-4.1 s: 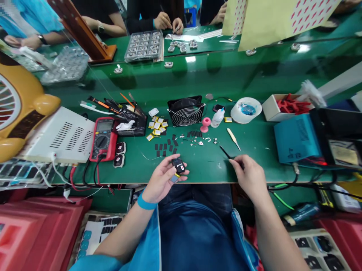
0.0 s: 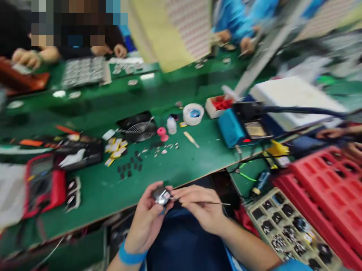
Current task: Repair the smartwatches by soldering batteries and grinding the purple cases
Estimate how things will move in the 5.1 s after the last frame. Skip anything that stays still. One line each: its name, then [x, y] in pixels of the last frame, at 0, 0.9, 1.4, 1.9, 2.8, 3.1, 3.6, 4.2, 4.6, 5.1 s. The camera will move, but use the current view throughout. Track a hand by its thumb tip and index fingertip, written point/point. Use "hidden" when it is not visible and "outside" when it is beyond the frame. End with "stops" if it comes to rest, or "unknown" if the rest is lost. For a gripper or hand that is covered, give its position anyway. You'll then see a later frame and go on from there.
black smartwatch with attached battery: [161, 196] [157, 205] [159, 205] [160, 206] [161, 205] stops
black tweezers: [201, 202] [187, 210] [190, 211] [192, 211] [192, 211] [193, 212] [191, 210] stops
left hand: [164, 205]/[159, 186] [158, 217]/[158, 193] [161, 219]/[160, 194] [162, 220]/[160, 194] [163, 217]/[163, 194] [163, 219]/[163, 194] stops
right hand: [181, 206]/[175, 205] [179, 214]/[172, 212] [182, 217]/[174, 215] [183, 219]/[177, 215] [183, 217]/[176, 214] [183, 218]/[176, 214] [184, 215]/[179, 210] [185, 212]/[182, 207] [184, 214]/[179, 212] [183, 215]/[178, 211]

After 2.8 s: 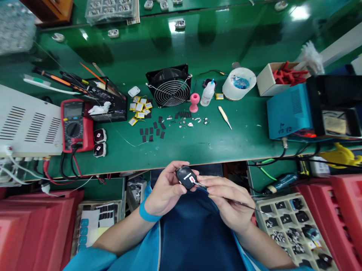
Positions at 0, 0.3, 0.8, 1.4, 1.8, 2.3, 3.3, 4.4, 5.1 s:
black smartwatch with attached battery: [187, 177] [186, 177] [187, 178] [187, 178] [186, 178] [187, 179] [176, 158] [175, 158] [179, 156]
black tweezers: [226, 196] [226, 197] [226, 195] [227, 192] [225, 194] [225, 193] [211, 131] [227, 138] [227, 138]
left hand: [189, 190]/[188, 166] [189, 192]/[187, 166] [189, 191]/[188, 166] [190, 191]/[188, 166] [189, 192]/[187, 167] [188, 192]/[187, 168] [180, 142]/[186, 139] [171, 169]/[167, 163] [170, 151]/[171, 153]
right hand: [208, 195]/[207, 193] [208, 196]/[206, 193] [211, 194]/[210, 190] [211, 191]/[212, 188] [210, 193]/[208, 191] [207, 192]/[207, 189] [198, 129]/[194, 129] [174, 164]/[173, 161] [182, 164]/[180, 159]

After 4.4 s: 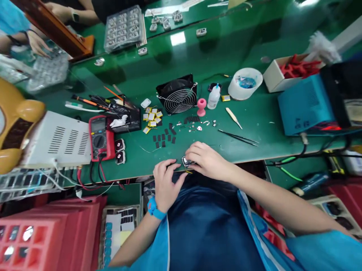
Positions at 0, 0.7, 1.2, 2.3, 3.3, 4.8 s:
black smartwatch with attached battery: [187, 161] [191, 159] [193, 160] stops
black tweezers: [238, 138] [238, 138] [238, 138] [210, 150] [206, 148] [209, 148]
left hand: [184, 172]/[181, 166] [182, 154]/[183, 156] [187, 163]/[187, 159] [191, 164]/[191, 166] [191, 164]/[191, 167] [192, 164]/[194, 162]
right hand: [187, 166]/[186, 164] [194, 166]/[193, 161] [206, 158]/[205, 154] [199, 159]/[203, 157] [194, 158]/[199, 156] [197, 159]/[200, 159]

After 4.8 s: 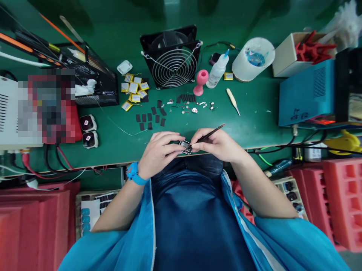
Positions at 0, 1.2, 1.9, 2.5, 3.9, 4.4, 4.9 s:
black tweezers: [208, 135] [207, 137] [216, 161] [219, 155] [230, 129] stops
right hand: [191, 147]/[192, 146] [192, 147]/[192, 149] [198, 159]/[193, 161] [201, 156]/[199, 158] [185, 150]/[181, 151] [186, 154]/[181, 153] [183, 155]/[177, 153]

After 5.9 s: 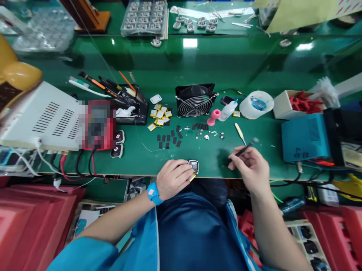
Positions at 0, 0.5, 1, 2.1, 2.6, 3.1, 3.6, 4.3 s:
black tweezers: [242, 151] [204, 141] [202, 145] [220, 159] [220, 161] [213, 168] [232, 158] [252, 167]
small black foam pad: [179, 144] [179, 144] [180, 152] hidden hidden hidden hidden hidden
left hand: [191, 175]/[195, 173] [190, 173]/[193, 172] [191, 173]/[192, 173] [190, 173]/[192, 171] [190, 174]/[194, 170] [191, 175]/[194, 173] [188, 172]/[192, 172] [191, 175]/[197, 159]
right hand: [231, 154]/[235, 153] [191, 142]/[195, 142] [195, 145]/[196, 146] [205, 158]/[204, 160] [205, 161]/[203, 162] [200, 166]/[197, 167] [223, 156]/[222, 165] [193, 169]/[191, 172]

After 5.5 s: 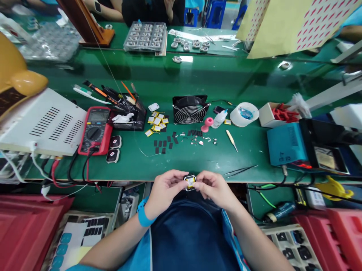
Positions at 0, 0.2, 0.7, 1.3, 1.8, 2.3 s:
black smartwatch with attached battery: [190, 183] [190, 183] [172, 166] [171, 165] [170, 165] [171, 170]
black tweezers: [241, 171] [241, 171] [241, 171] [251, 168] [223, 164] [217, 166]
left hand: [190, 182]/[188, 175] [191, 184]/[189, 177] [174, 164]/[179, 160] [173, 171]/[175, 167] [170, 171]/[175, 168] [170, 173]/[167, 163]
right hand: [191, 183]/[197, 185] [190, 183]/[198, 188] [218, 165]/[221, 167] [246, 168]/[250, 167] [222, 165]/[217, 161] [181, 184]/[181, 168]

